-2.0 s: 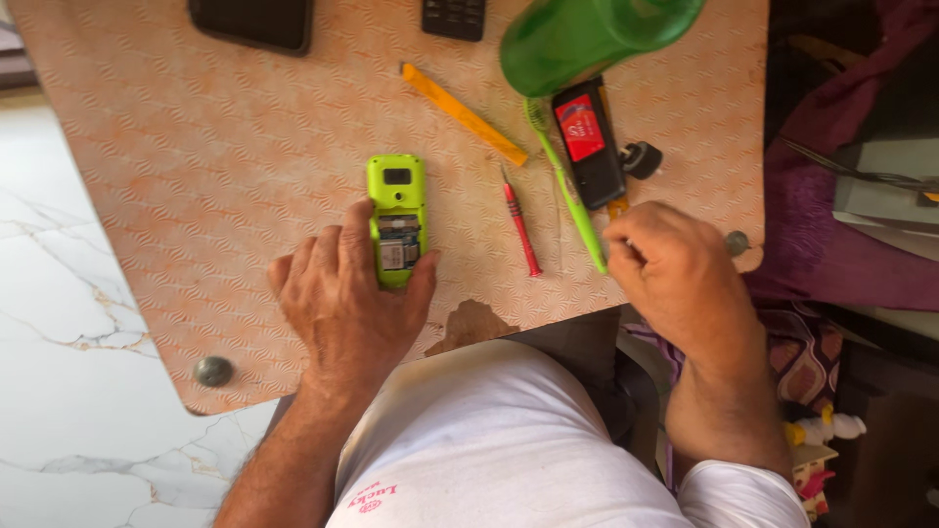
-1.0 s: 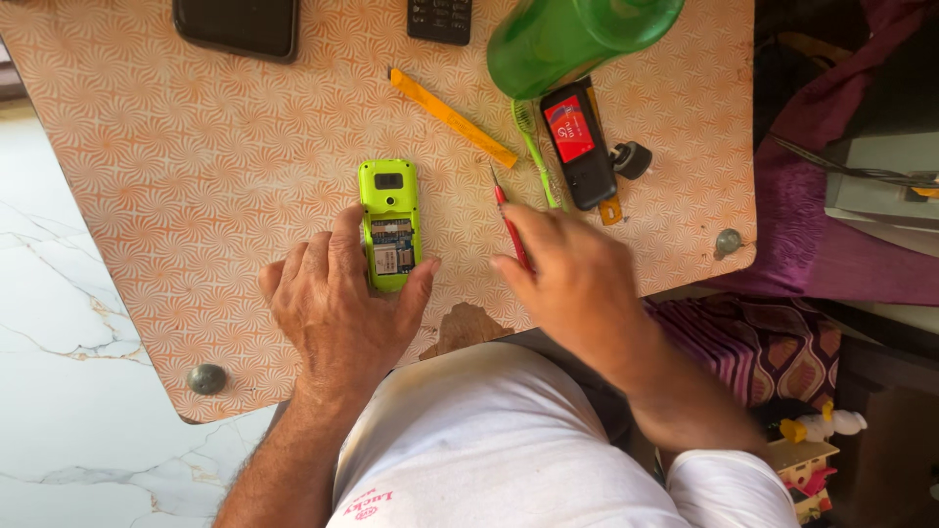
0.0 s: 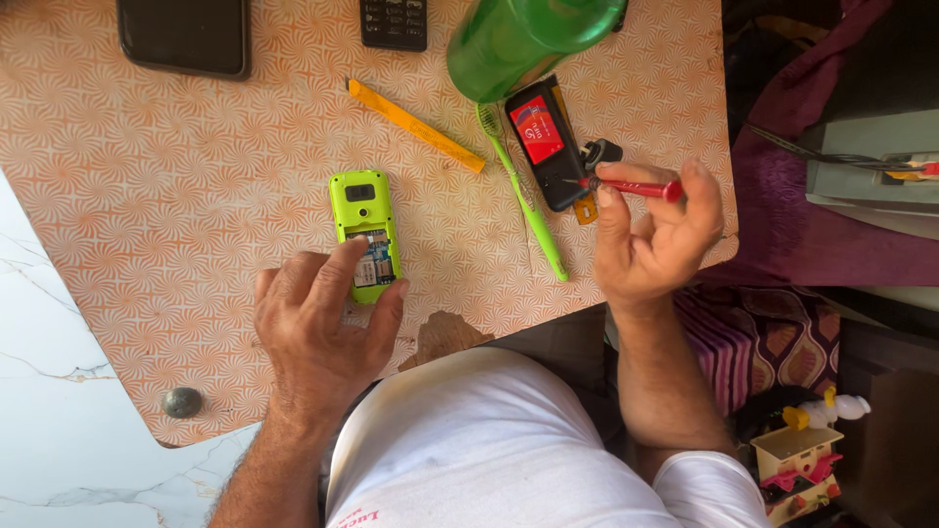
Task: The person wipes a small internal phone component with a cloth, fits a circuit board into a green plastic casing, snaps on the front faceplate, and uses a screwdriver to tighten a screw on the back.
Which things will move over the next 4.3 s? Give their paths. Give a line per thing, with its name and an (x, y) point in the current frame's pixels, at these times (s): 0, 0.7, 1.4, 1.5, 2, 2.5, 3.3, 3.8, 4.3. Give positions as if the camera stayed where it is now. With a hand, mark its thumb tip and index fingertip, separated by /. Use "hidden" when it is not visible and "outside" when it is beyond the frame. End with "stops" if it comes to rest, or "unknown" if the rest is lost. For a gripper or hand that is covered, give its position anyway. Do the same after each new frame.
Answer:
lime green phone: (365, 236) (379, 224) (396, 229) (396, 229) (396, 229) (396, 229) (396, 229) (396, 229) (382, 282)
red precision screwdriver: (624, 186) (612, 184) (617, 182) (607, 192) (522, 238) (529, 238) (511, 250) (509, 241) (487, 234)
left hand: (399, 283)/(362, 244) (409, 291)/(386, 245) (391, 297)/(386, 271) (388, 295)/(388, 279) (438, 311)/(419, 279) (424, 297)/(415, 288) (416, 284)/(403, 288) (434, 274)/(349, 225) (397, 318)/(377, 260)
right hand: (605, 186)/(684, 160) (598, 188)/(665, 165) (605, 186)/(691, 158) (596, 202)/(682, 166) (521, 247)/(580, 190) (526, 248)/(588, 189) (499, 264)/(565, 218) (499, 259)/(560, 209) (475, 245)/(522, 210)

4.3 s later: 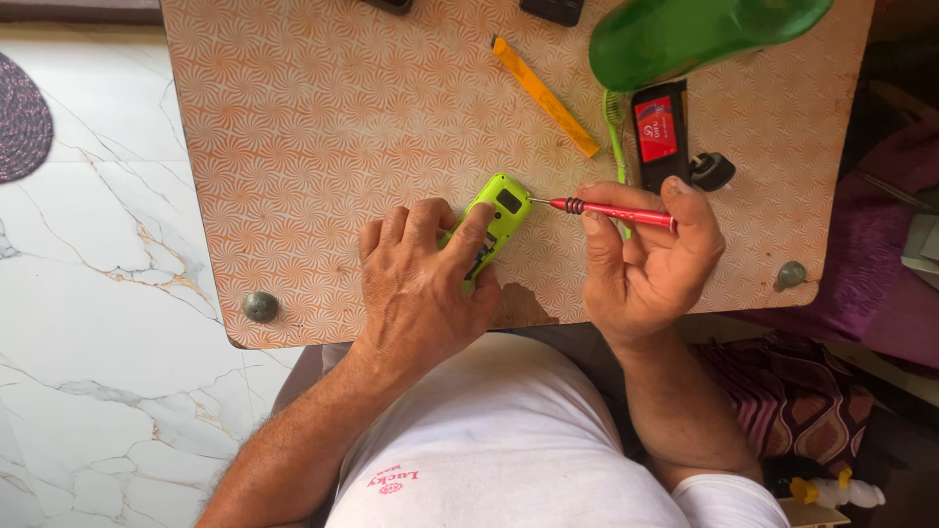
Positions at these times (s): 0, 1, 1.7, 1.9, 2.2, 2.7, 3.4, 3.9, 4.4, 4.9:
red precision screwdriver: (606, 211) (568, 184) (549, 182) (536, 183) (532, 186) (517, 185) (541, 179) (535, 176) (530, 173) (520, 174)
right hand: (591, 218)/(671, 190) (560, 194)/(617, 160) (538, 180)/(562, 142) (521, 188)/(546, 150) (522, 188)/(536, 154) (520, 188)/(531, 162) (530, 179)/(543, 144) (526, 177)/(538, 139) (532, 166)/(539, 133) (511, 182)/(523, 143)

